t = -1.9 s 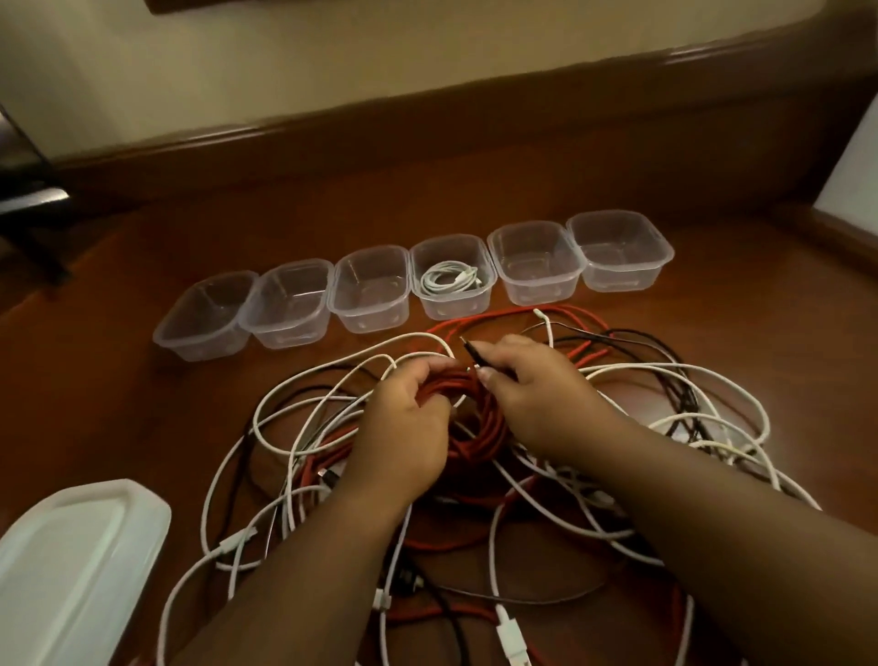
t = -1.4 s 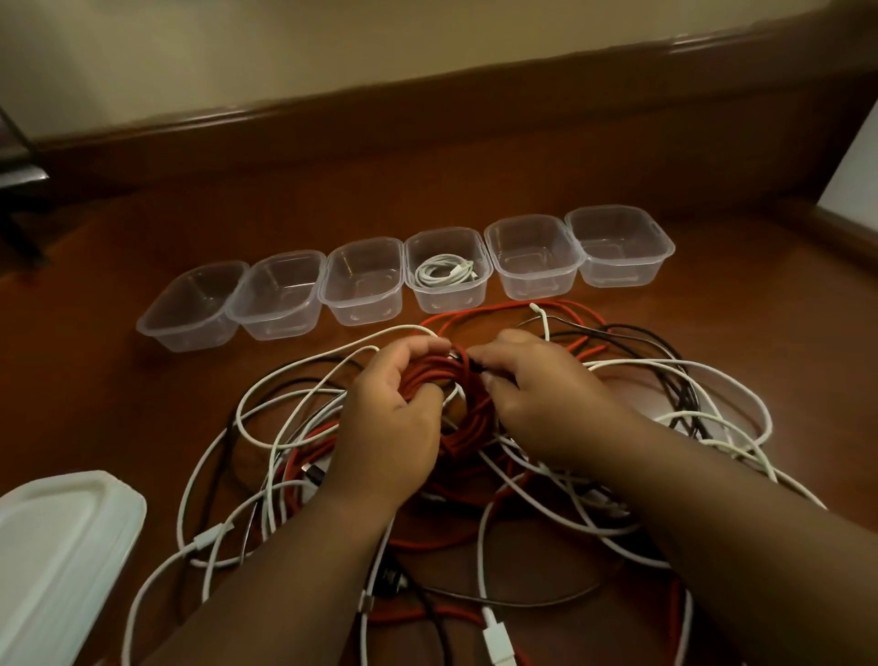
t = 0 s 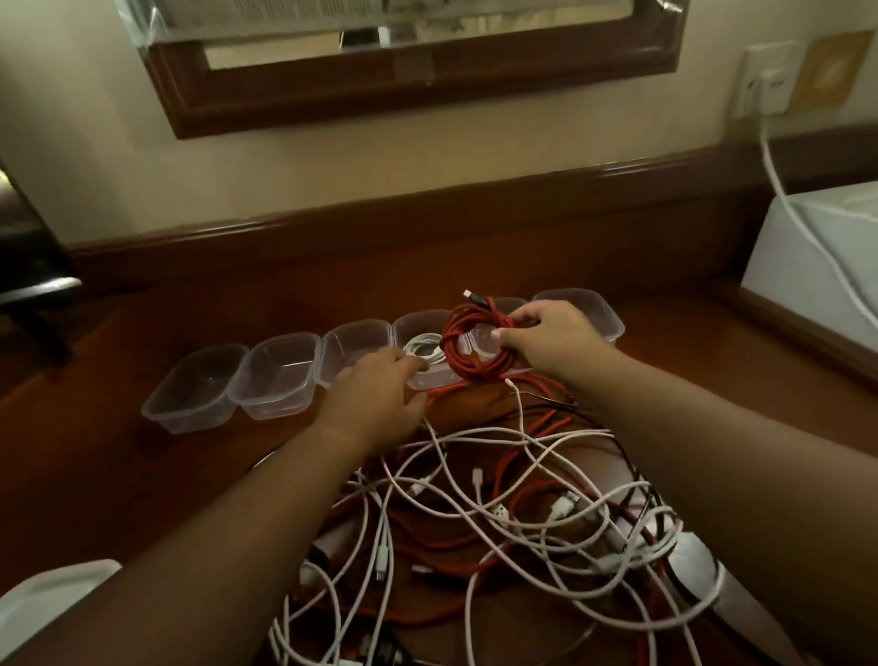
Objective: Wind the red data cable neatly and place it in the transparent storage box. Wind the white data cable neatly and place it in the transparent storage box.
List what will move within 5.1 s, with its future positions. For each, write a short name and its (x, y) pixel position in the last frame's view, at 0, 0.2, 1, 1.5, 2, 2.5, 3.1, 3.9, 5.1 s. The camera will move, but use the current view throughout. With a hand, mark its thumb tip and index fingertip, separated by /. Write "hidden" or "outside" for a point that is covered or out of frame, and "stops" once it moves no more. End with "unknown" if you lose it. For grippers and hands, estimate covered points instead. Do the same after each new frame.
red data cable: (477, 341) (451, 315) (434, 345) (363, 320) (360, 363) (350, 360) (355, 366) stops
white data cable: hidden hidden hidden hidden hidden hidden (410, 454) (352, 229) (696, 73)
left hand: (428, 389)/(428, 359) (434, 396)/(428, 362) (440, 390)/(431, 356) (366, 376)/(329, 353) (371, 377)/(321, 365) (371, 378)/(328, 359) (399, 477)/(401, 448) (242, 280)/(241, 322) (471, 378)/(493, 384)
right hand: (490, 332)/(496, 332) (463, 304)/(472, 306) (437, 326)/(439, 322) (379, 309)/(392, 318) (363, 335)/(365, 330) (352, 361)/(361, 349) (435, 500)/(430, 469) (477, 229)/(469, 260) outside/(634, 57)

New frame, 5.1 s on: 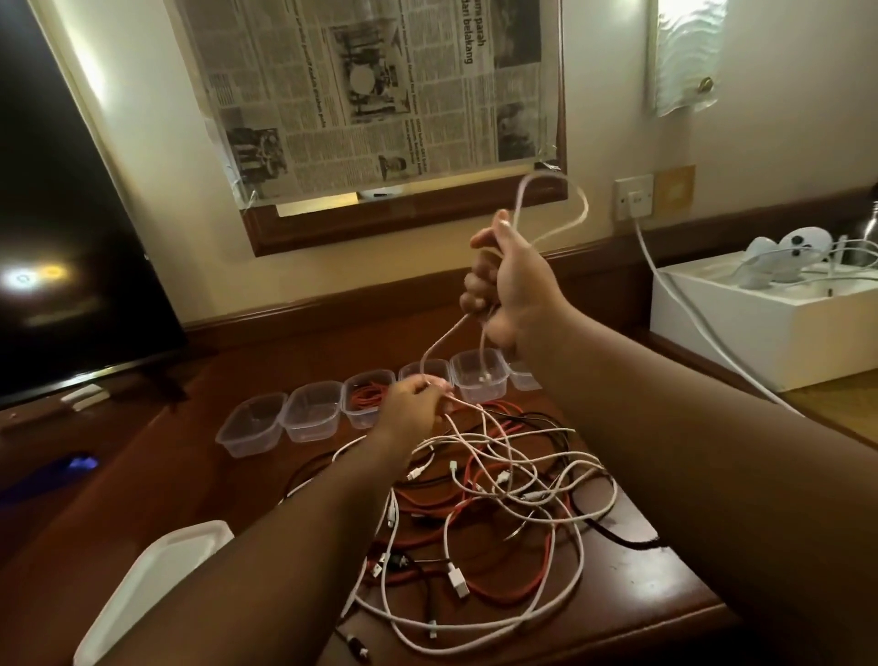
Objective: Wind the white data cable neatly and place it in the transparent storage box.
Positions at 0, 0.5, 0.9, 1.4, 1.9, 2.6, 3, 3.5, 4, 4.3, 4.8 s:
white data cable: (514, 240) (424, 256) (413, 283) (384, 397) (375, 362) outside (435, 436) (394, 437) (415, 435) (410, 486) (414, 495)
left hand: (439, 386)/(452, 388) (400, 307)/(400, 321) (370, 331)/(372, 364) (284, 365)/(283, 375) (313, 383)/(301, 389) (356, 395)/(385, 442) (445, 418)/(470, 420) (390, 394)/(407, 390) (405, 423)/(403, 420) (414, 460)/(424, 472) (419, 489)/(410, 485)
right hand: (497, 219)/(476, 246) (446, 276)/(454, 296) (451, 334)/(466, 353) (450, 509)/(383, 487) (345, 463)/(402, 414) (326, 410)/(349, 491) (421, 328)/(402, 324) (422, 361)/(434, 406) (403, 399)/(441, 459) (468, 362)/(436, 435) (405, 434)/(435, 505)

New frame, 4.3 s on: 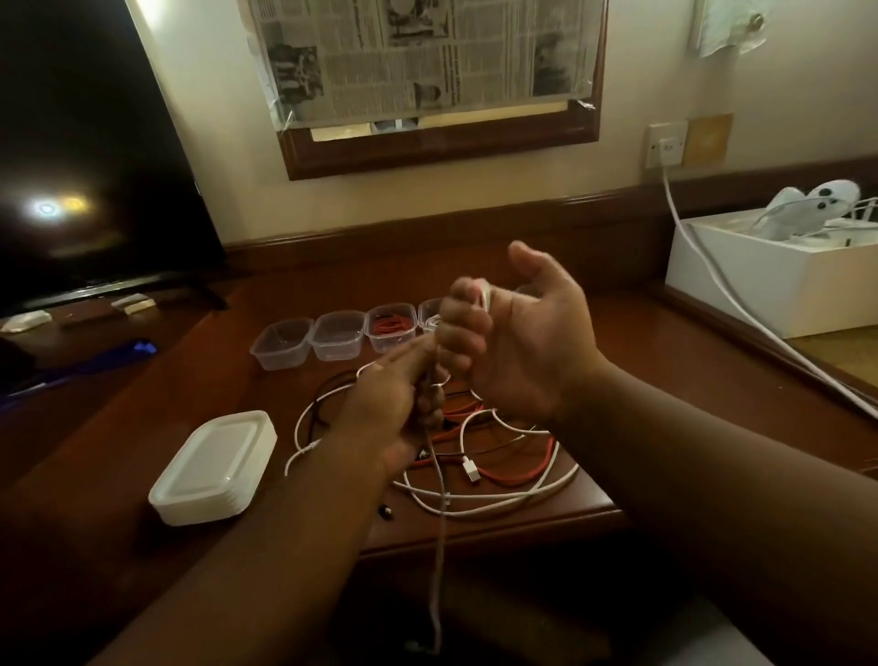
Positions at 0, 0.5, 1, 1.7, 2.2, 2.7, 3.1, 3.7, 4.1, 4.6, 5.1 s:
white data cable: (446, 350) (445, 367) (482, 291) (432, 382) (454, 380) (440, 336) (452, 345) (450, 352) (462, 351) (462, 332) (453, 335)
left hand: (447, 337)/(457, 344) (450, 362)/(442, 358) (452, 380)/(471, 374) (472, 382)/(450, 368) (449, 333)/(445, 364) (424, 292)/(433, 326) (448, 338)/(448, 340) (438, 337)/(445, 323) (439, 336)/(444, 324) (454, 326)/(451, 321) (447, 344)/(457, 327)
right hand: (504, 245)/(475, 298) (443, 310)/(461, 381) (423, 311)/(431, 316) (434, 318)/(448, 414) (454, 309)/(429, 345) (446, 310)/(429, 317) (457, 321)/(449, 328) (454, 324)/(444, 331) (462, 322)/(455, 331) (474, 304)/(464, 310) (458, 308)/(455, 311)

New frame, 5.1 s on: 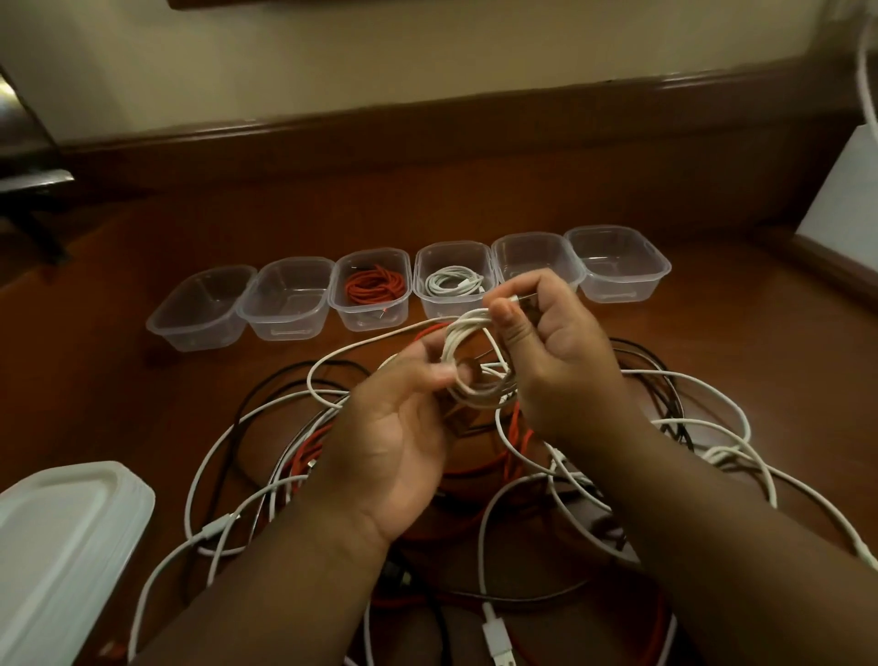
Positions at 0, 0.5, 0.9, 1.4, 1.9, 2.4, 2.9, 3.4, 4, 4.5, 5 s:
white data cable: (477, 357) (483, 348) (488, 333) (461, 337) (439, 349) (433, 353) (405, 323) (359, 274) (382, 295) (374, 297) (374, 297)
left hand: (465, 378)/(485, 331) (457, 377)/(481, 308) (452, 359)/(453, 357) (438, 340)/(448, 327) (409, 329)/(416, 321) (419, 351)/(435, 277) (382, 315)/(379, 293) (335, 254)/(336, 249) (366, 273)/(361, 271) (415, 398)/(412, 405) (335, 499)/(359, 466)
right hand: (492, 301)/(483, 304) (493, 304)/(489, 310) (531, 288)/(522, 305) (483, 318)/(471, 325) (469, 336)/(461, 346) (462, 321)/(466, 357) (417, 289)/(417, 317) (421, 388)/(424, 357) (416, 384)/(419, 354) (436, 372)/(427, 353) (447, 562)/(442, 524)

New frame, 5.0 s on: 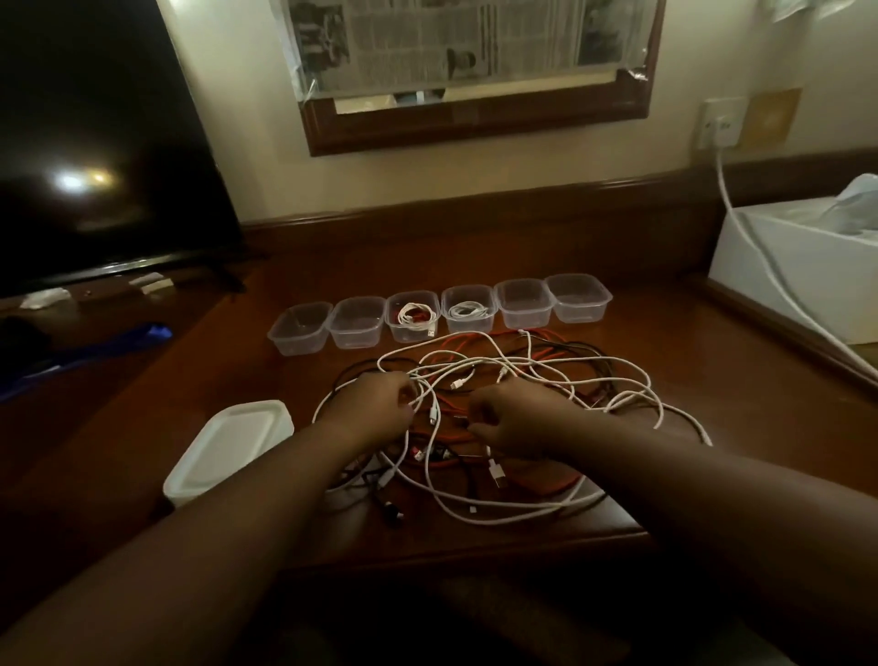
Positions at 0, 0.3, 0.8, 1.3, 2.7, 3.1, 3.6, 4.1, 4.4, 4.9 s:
white data cable: (416, 398) (439, 329) (434, 266) (546, 252) (494, 234) (420, 353) (464, 329) (443, 329) (433, 417) (472, 380)
left hand: (409, 406)/(420, 394) (444, 334)/(455, 318) (407, 296)/(405, 320) (465, 287)/(490, 293) (408, 242)/(428, 239) (393, 267)/(430, 255) (399, 273)/(431, 256) (397, 269)/(426, 331) (439, 309)/(453, 343) (489, 394)/(494, 411)
right hand: (470, 426)/(466, 416) (444, 370)/(436, 328) (467, 285)/(460, 310) (515, 286)/(502, 315) (512, 320)/(514, 349) (514, 536)/(457, 474) (455, 357)/(483, 341) (463, 328)/(458, 381) (450, 325)/(462, 368) (477, 380)/(478, 399)

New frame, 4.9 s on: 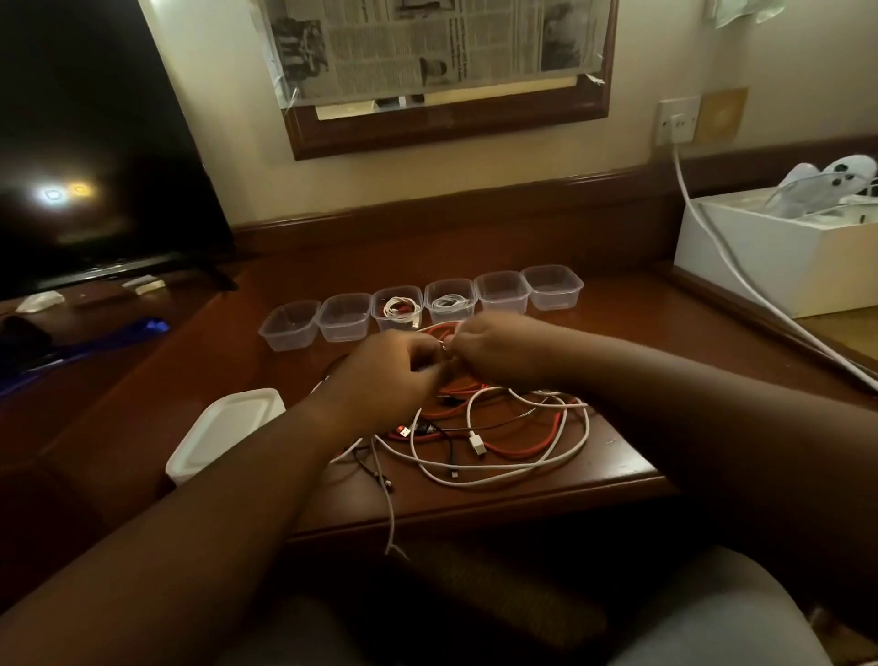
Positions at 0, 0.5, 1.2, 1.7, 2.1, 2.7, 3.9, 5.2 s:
white data cable: (444, 349) (445, 346) (418, 368) (452, 258) (455, 335) (424, 317) (428, 366) (446, 332)
left hand: (460, 360)/(464, 375) (437, 337)/(466, 360) (430, 368)/(434, 353) (436, 347)/(453, 345) (411, 374)/(422, 372) (409, 341)/(425, 335) (460, 372)/(433, 332) (455, 312)/(431, 338)
right hand: (450, 349)/(451, 366) (435, 318)/(392, 342) (402, 329)/(424, 395) (471, 207)/(428, 264) (398, 351)/(453, 388) (441, 270)/(480, 329) (416, 308)/(430, 388) (454, 312)/(440, 319)

